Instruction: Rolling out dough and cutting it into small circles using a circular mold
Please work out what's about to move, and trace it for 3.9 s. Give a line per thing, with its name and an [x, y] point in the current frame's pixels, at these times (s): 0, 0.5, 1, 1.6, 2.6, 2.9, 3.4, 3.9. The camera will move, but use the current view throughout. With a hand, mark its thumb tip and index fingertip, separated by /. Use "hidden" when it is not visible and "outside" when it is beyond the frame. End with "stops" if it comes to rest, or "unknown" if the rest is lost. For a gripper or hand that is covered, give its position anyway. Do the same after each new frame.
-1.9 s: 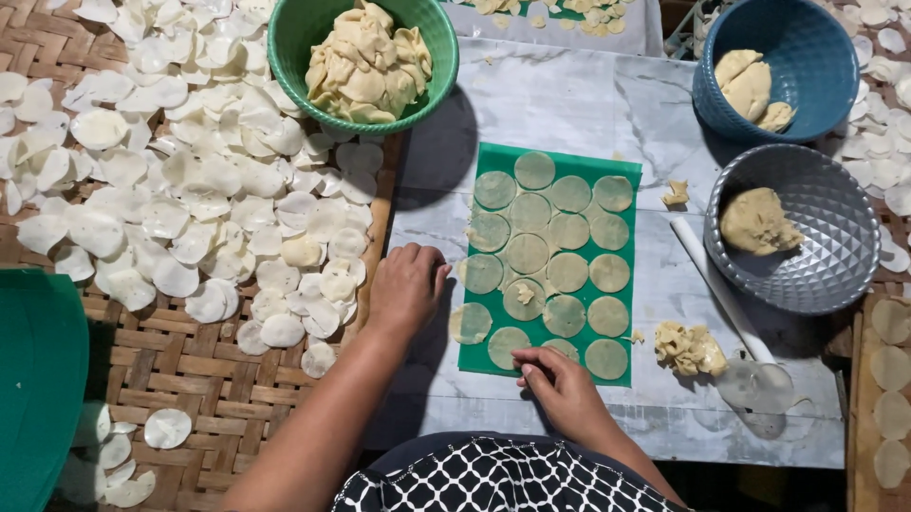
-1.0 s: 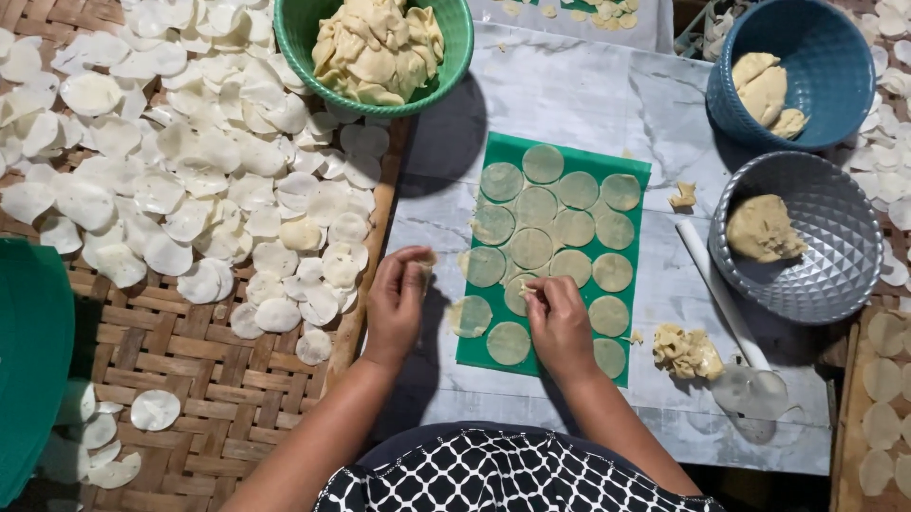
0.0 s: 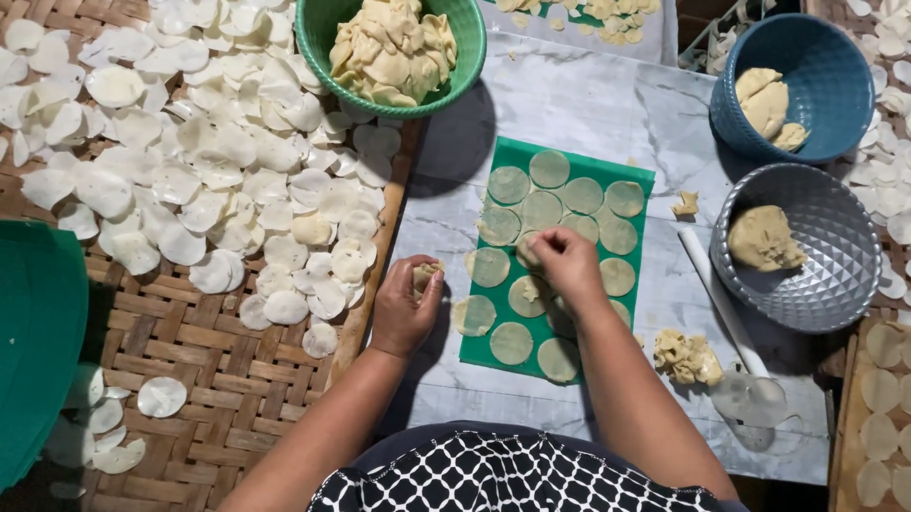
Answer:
right hand: [531, 246]/[532, 245] [571, 231]/[575, 227] [559, 242]/[569, 241] [546, 282]/[552, 273] [524, 228]/[531, 229] [542, 198]/[539, 197] [533, 197]/[534, 190] [621, 182]/[617, 173]

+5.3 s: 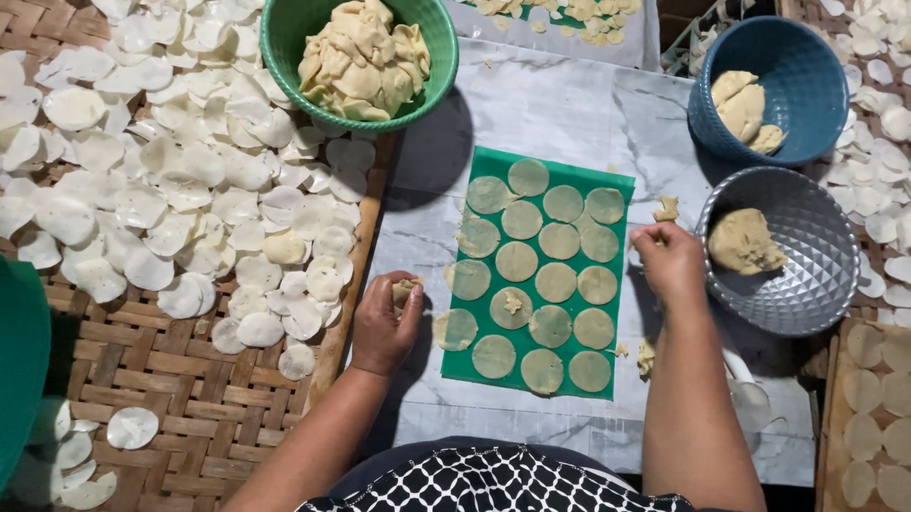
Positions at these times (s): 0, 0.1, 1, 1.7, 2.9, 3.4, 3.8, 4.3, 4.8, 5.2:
wad of dough scraps: [403, 292] [403, 291] [402, 295] [676, 338] hidden [671, 329] stops
left hand: [419, 288]/[412, 291] [420, 286]/[413, 290] [420, 290]/[414, 291] [528, 383]/[533, 326] [444, 344]/[432, 319] [437, 348]/[431, 327] [429, 349]/[439, 344] [428, 349]/[441, 354] [430, 347]/[442, 351] [444, 357]/[437, 345]
right hand: [636, 238]/[638, 237] [609, 235]/[612, 230] [641, 292]/[635, 287] [648, 339]/[667, 322] [629, 309]/[628, 309] [496, 245]/[497, 236] [468, 211]/[475, 211] [522, 200]/[523, 198] [599, 230]/[601, 221] [636, 338]/[629, 328]

